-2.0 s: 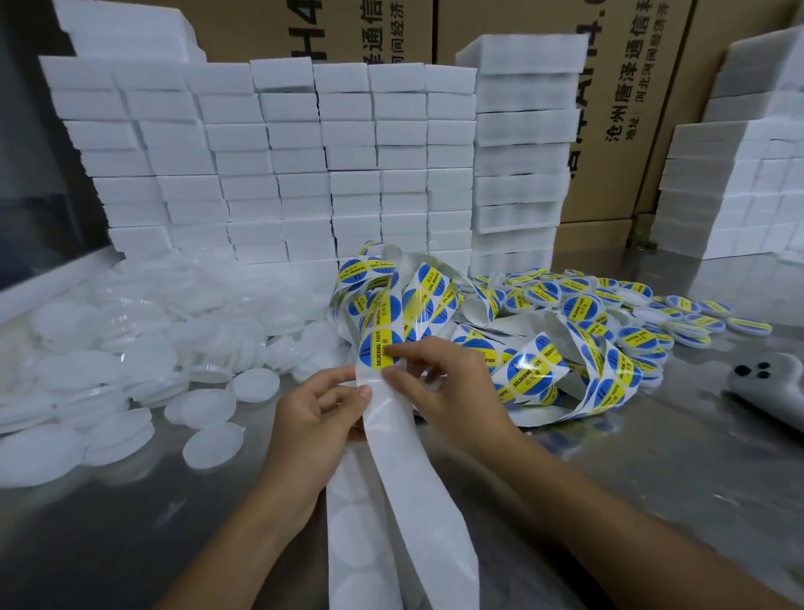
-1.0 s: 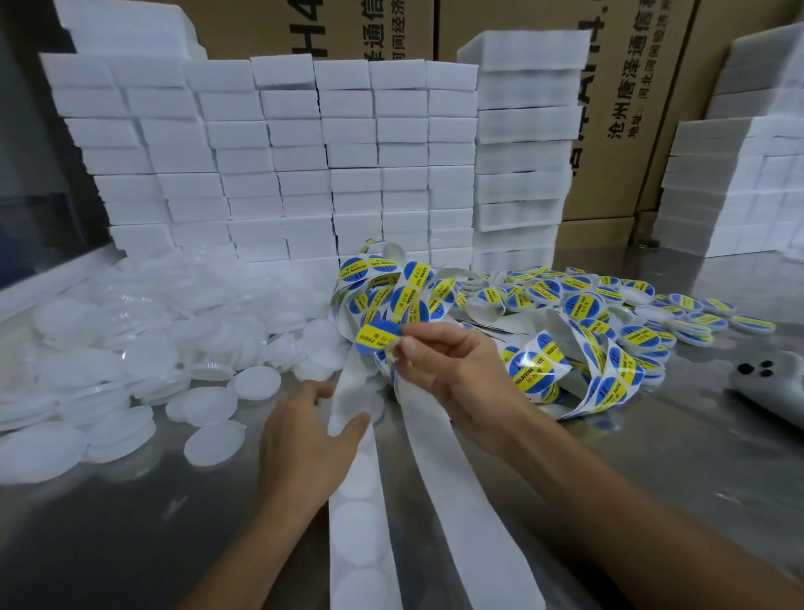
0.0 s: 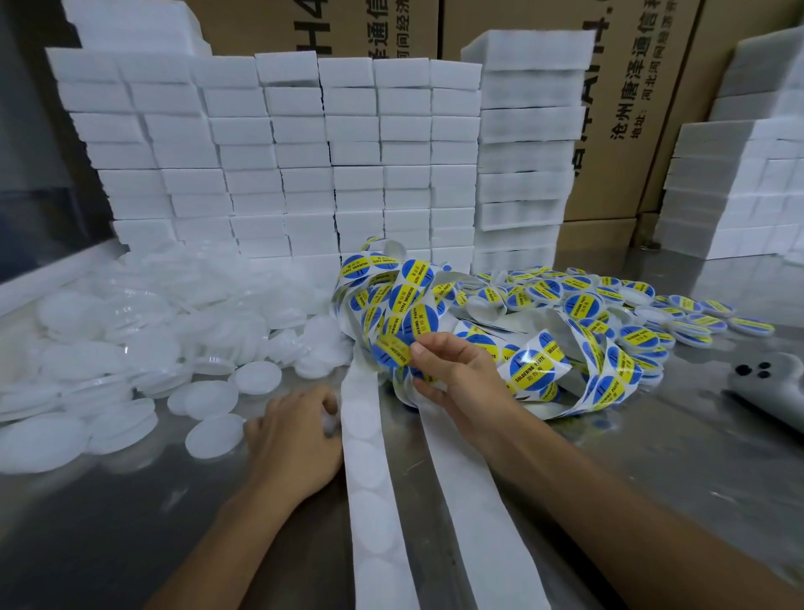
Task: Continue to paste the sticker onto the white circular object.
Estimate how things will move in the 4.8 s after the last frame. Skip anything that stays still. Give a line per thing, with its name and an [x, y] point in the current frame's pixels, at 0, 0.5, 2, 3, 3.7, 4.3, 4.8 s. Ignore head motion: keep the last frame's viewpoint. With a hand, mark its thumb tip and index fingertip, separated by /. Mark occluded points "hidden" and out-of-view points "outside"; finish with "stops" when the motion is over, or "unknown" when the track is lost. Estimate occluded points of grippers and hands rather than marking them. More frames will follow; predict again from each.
white round plastic lid: [329, 419] [326, 361] [360, 364] [370, 366] [369, 367] [386, 373] [370, 384]
round blue and yellow sticker: [393, 350] [393, 340] [365, 362] [372, 366] [370, 367] [387, 373] [370, 384]
left hand: [347, 413]/[336, 407] [342, 376]/[314, 351] [344, 374]/[342, 364] [360, 379]/[353, 365] [352, 380]/[348, 368] [375, 387]/[372, 383] [350, 365]/[359, 366]
right hand: [402, 351]/[405, 346] [387, 358]/[398, 325] [384, 360]/[384, 352] [384, 361]/[387, 354] [374, 359]/[386, 348] [393, 343]/[401, 360] [373, 366]/[364, 362]

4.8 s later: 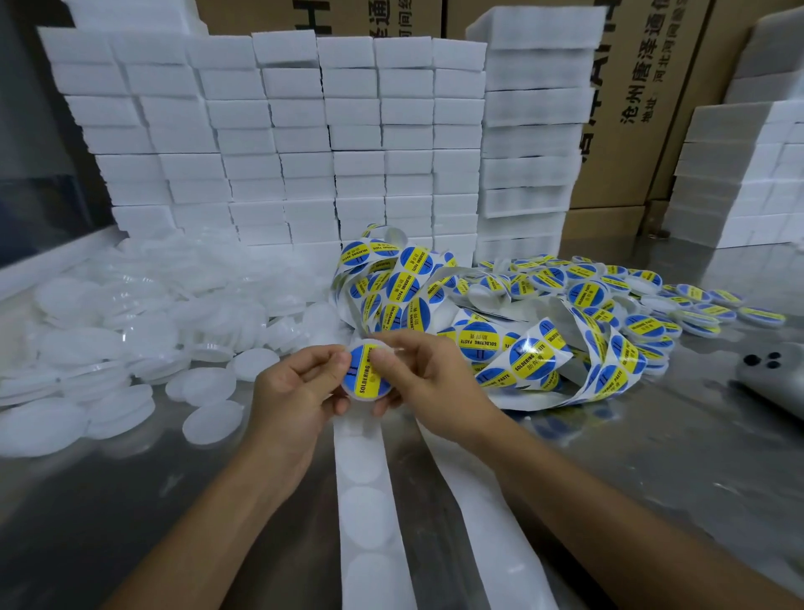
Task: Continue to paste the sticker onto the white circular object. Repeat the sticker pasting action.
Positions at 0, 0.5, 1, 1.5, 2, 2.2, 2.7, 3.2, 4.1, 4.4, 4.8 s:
white round plastic lid: [367, 371] [373, 368] [471, 275] hidden hidden hidden hidden hidden hidden hidden hidden
white round plastic lid: [212, 421] [212, 421] [212, 421] [212, 421] [212, 421] [212, 421] [212, 421] [212, 421] [212, 421] [205, 420] [249, 392]
round blue and yellow sticker: [367, 371] [373, 368] [471, 274] hidden hidden hidden hidden hidden hidden hidden hidden
round blue and yellow sticker: hidden hidden [427, 364] [427, 364] [427, 364] [434, 374] [411, 361] [377, 354] [393, 326] [386, 322] [377, 323]
long backing strip with blue and yellow stickers: [445, 445] [445, 445] [445, 445] [445, 445] [445, 445] [453, 421] [422, 416] [369, 417] [354, 399] [473, 461] [473, 461]
left hand: [346, 352]/[355, 353] [358, 363]/[354, 350] [396, 386]/[389, 377] [425, 411]/[419, 378] [423, 413]/[427, 377] [423, 413]/[426, 374] [405, 390]/[402, 364] [365, 360]/[365, 354] [347, 387]/[352, 372] [317, 386]/[280, 379] [326, 398]/[321, 375]
right hand: [369, 353]/[360, 349] [372, 355]/[371, 333] [491, 284]/[474, 264] [538, 253]/[555, 257] [443, 302]/[445, 295] [412, 305]/[425, 303] [420, 318]/[411, 308] [362, 383]/[367, 317] [410, 309]/[424, 332] [397, 331]/[401, 324] [398, 331]/[393, 322]

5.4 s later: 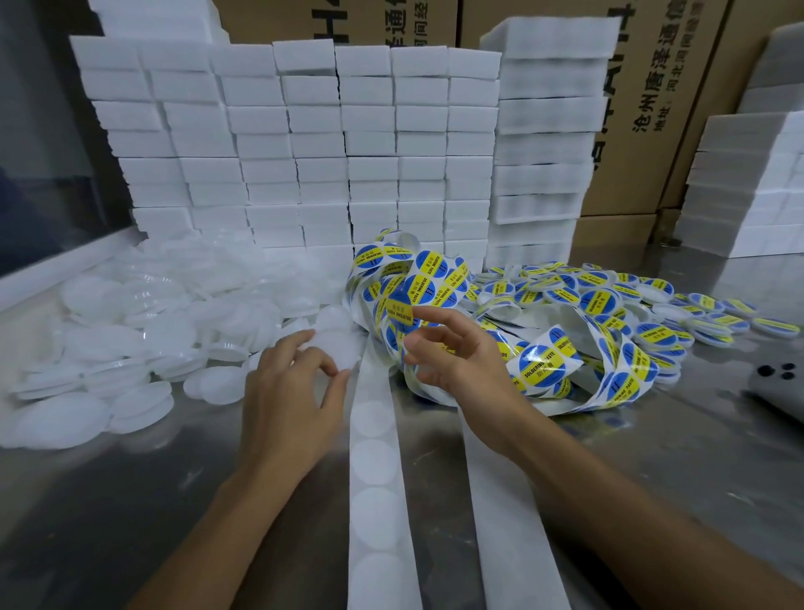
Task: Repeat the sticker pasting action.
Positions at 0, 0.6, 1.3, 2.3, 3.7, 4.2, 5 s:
white round plastic lid: [332, 353] [378, 340] [380, 350] [381, 356] [395, 368] [389, 369] [488, 285]
round blue and yellow sticker: [400, 312] [394, 308] [384, 344] [383, 355] [394, 368] [388, 369] [486, 285]
left hand: [343, 377]/[332, 382] [370, 368]/[362, 368] [358, 361]/[351, 350] [369, 367]/[356, 354] [371, 369]/[383, 346] [364, 357]/[375, 360] [423, 396]/[428, 390]
right hand: [404, 340]/[404, 314] [388, 349]/[404, 314] [417, 316]/[400, 333] [402, 350]/[412, 347] [397, 342]/[415, 364] [398, 345]/[395, 346] [468, 293]/[482, 278]

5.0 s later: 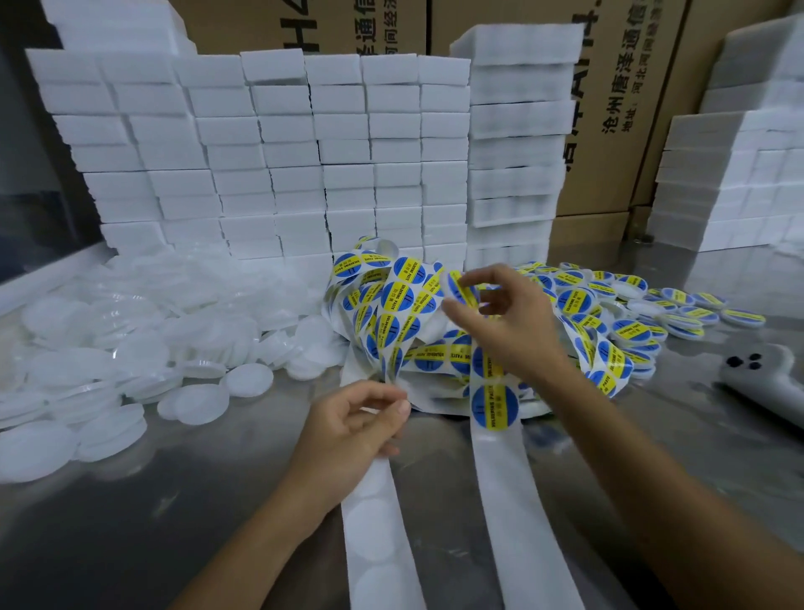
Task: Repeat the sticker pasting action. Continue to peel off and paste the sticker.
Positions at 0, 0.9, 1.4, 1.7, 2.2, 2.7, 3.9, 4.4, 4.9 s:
round blue and yellow sticker: [495, 406] [495, 406] [495, 397] [418, 395] [321, 365] [338, 337] [335, 351] [345, 328] [324, 363]
round blue and yellow sticker: [490, 363] [490, 363] [473, 356] [396, 350] [308, 319] [339, 292] [338, 318] [383, 289] hidden
long backing strip with blue and yellow stickers: [501, 457] [501, 457] [518, 448] [441, 447] [338, 419] [342, 412] [338, 419] [344, 412] [414, 460]
left hand: [403, 406]/[408, 399] [388, 407]/[395, 407] [390, 404]/[394, 401] [396, 397]/[379, 363] [317, 359]/[318, 358] [341, 380]/[347, 364] [342, 392]/[358, 369] [343, 397]/[336, 398] [323, 386]/[312, 378]
right hand: [444, 300]/[458, 284] [509, 261]/[528, 282] [458, 323]/[445, 290] [388, 328]/[362, 280] [340, 366]/[334, 355] [357, 371]/[351, 336] [360, 355]/[358, 352] [374, 337]/[372, 326] [358, 364]/[351, 351]

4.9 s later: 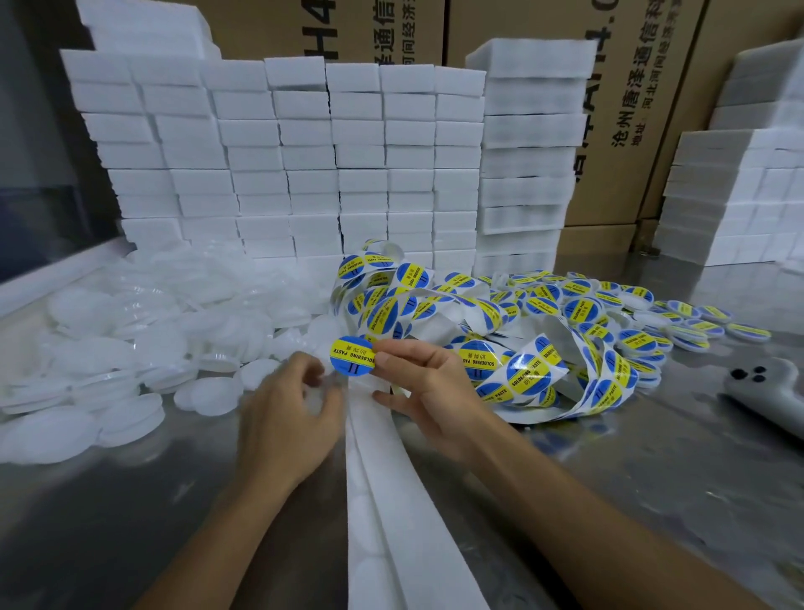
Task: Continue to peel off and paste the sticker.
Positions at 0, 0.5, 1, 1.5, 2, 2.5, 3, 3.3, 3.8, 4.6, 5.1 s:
white round plastic lid: [216, 396] [215, 389] [321, 370] [350, 367] [353, 366] [354, 365] [358, 362] [359, 358] [369, 370] [355, 379] [397, 350]
round blue and yellow sticker: [354, 355] [359, 354] [362, 351] [359, 354] [354, 363] [354, 364] [359, 362] [361, 355] [371, 368] [356, 379] [398, 350]
left hand: [337, 382]/[326, 374] [256, 409]/[245, 422] [295, 355]/[308, 363] [325, 371]/[318, 358] [335, 370]/[329, 354] [337, 366]/[330, 353] [345, 367]/[334, 352] [345, 371]/[339, 343] [358, 383]/[363, 350] [333, 375]/[341, 357] [349, 359]/[364, 366]
right hand: [372, 362]/[366, 349] [368, 362]/[368, 348] [373, 353]/[371, 349] [374, 354]/[374, 346] [369, 361]/[369, 353] [370, 363]/[370, 355] [376, 356]/[384, 356] [356, 367]/[362, 350] [363, 357]/[379, 370] [356, 383]/[367, 359] [411, 324]/[405, 348]

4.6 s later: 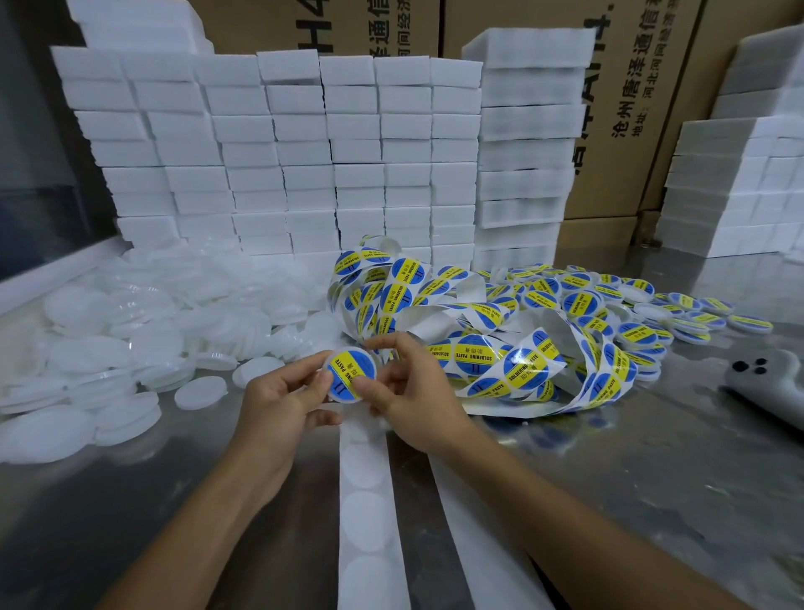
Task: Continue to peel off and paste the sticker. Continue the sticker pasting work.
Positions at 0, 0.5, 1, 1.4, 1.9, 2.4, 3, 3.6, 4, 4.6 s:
white round plastic lid: [349, 375] [389, 346] [384, 345] [432, 305] hidden hidden hidden hidden hidden hidden
round blue and yellow sticker: [349, 375] [389, 346] [384, 345] [432, 305] hidden hidden hidden hidden hidden hidden
round blue and yellow sticker: hidden hidden [409, 412] [368, 391] [356, 386] [347, 357] [360, 340] [367, 348] [389, 351] [351, 347]
long backing strip with blue and yellow stickers: [454, 477] [454, 477] [454, 477] [385, 440] [370, 432] [368, 408] [367, 413] [358, 413] [355, 402] [382, 427]
empty white backing strip: [367, 509] [367, 509] [367, 509] [367, 509] [367, 509] [367, 509] [367, 509] [367, 509] [367, 509] [321, 515]
left hand: [328, 371]/[336, 353] [343, 355]/[359, 362] [385, 386]/[372, 364] [354, 374]/[352, 376] [343, 377]/[328, 356] [353, 387]/[342, 342] [352, 370]/[345, 350] [357, 373]/[365, 366] [343, 377]/[344, 367] [358, 392]/[371, 368]
right hand: [352, 379]/[362, 355] [405, 320]/[400, 344] [392, 329]/[391, 353] [448, 289]/[456, 279] [540, 285]/[528, 284] [471, 279]/[460, 273] [363, 371]/[363, 348] [368, 369]/[369, 363] [403, 352]/[399, 360] [370, 369]/[367, 354]

